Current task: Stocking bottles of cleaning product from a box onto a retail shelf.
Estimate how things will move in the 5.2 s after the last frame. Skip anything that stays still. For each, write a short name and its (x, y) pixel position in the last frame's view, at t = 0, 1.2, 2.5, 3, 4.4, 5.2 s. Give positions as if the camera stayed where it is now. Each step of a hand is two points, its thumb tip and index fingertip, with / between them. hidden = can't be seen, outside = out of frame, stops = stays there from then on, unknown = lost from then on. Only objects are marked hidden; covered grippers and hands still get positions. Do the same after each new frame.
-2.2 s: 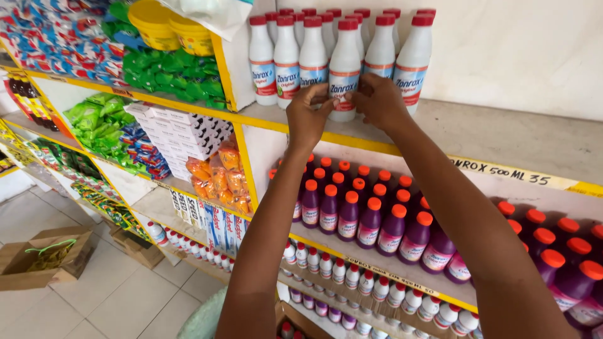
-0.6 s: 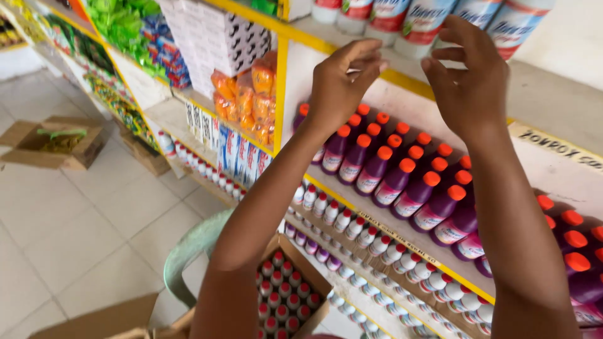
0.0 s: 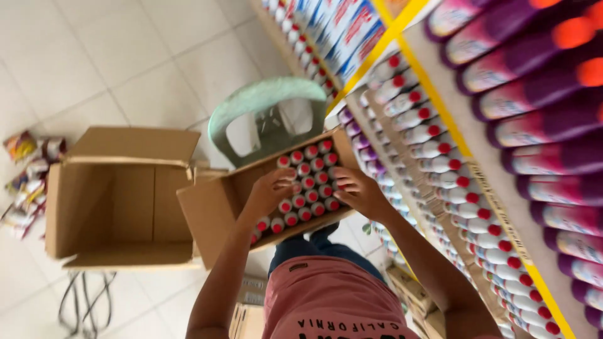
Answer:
white Zonrox bottle with red cap: (263, 224) (264, 207) (300, 214) (411, 253) hidden hidden
left hand: (296, 190)/(292, 172) (267, 213)/(263, 204) (291, 221)/(294, 208) (367, 226)/(368, 208) unknown
right hand: (337, 195)/(337, 172) (270, 208)/(263, 201) (308, 224)/(304, 205) (387, 235)/(388, 202) unknown

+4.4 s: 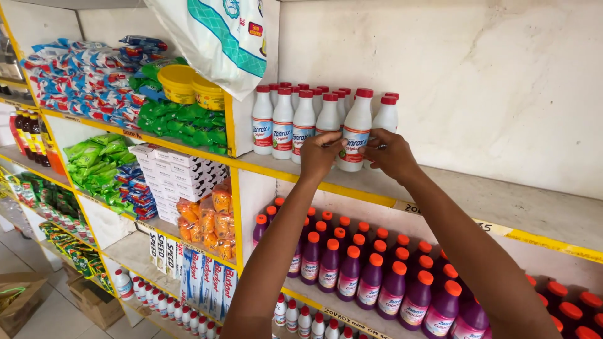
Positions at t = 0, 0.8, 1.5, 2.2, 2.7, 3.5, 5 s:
left hand: (347, 141)/(342, 134) (345, 146)/(339, 140) (346, 148)/(339, 142) (257, 272)/(256, 260) outside outside outside
right hand: (361, 150)/(363, 135) (355, 153)/(363, 148) (356, 154)/(362, 145) (326, 258)/(325, 235) outside outside outside

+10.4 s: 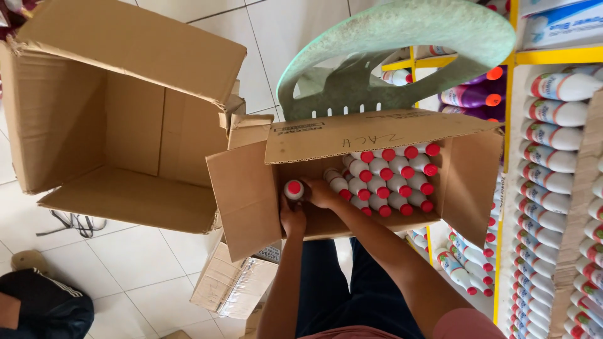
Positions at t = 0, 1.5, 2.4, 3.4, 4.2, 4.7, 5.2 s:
white Zonrox bottle with red cap: (294, 190) outside hidden hidden hidden hidden hidden
left hand: (300, 202)/(283, 191) outside unknown
right hand: (300, 199)/(298, 177) outside unknown

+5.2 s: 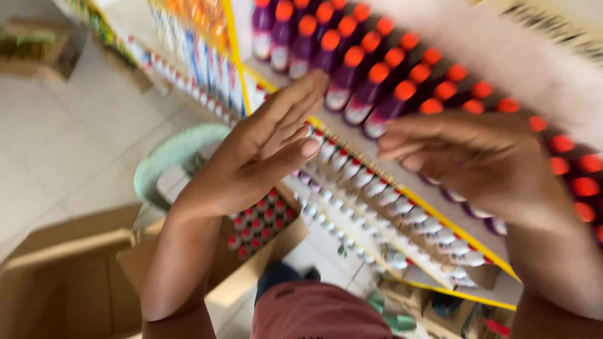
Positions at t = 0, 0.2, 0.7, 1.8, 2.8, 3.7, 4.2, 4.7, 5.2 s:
white Zonrox bottle with red cap: hidden hidden (224, 233) (224, 228) (225, 207) (340, 155) (584, 84) outside outside
left hand: (310, 152)/(312, 79) (229, 211)/(237, 179) (223, 244)/(220, 240) (230, 236)/(226, 233) (223, 218)/(227, 209) (325, 184)/(326, 146) (514, 128)/(551, 66) outside outside
right hand: (418, 160)/(398, 127) (293, 213)/(280, 200) (232, 238)/(225, 226) (226, 229)/(224, 222) (235, 216)/(234, 201) (347, 176)/(349, 140) (557, 128)/(602, 66) outside outside

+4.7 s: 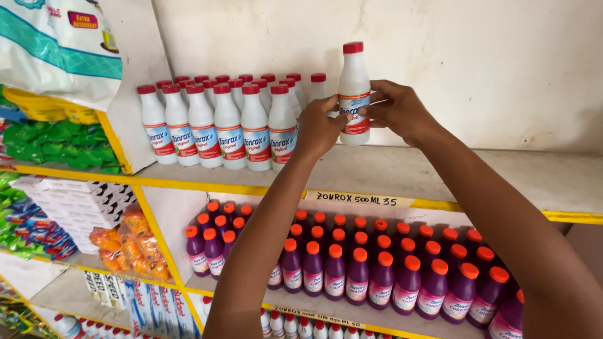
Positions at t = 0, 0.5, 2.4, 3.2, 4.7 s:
white Zonrox bottle with red cap: (354, 95) (347, 113) hidden hidden hidden
left hand: (351, 116)/(344, 97) (344, 125)/(340, 121) (200, 282)/(194, 251) outside outside
right hand: (361, 112)/(360, 89) (352, 127)/(355, 106) (267, 283)/(266, 271) outside outside

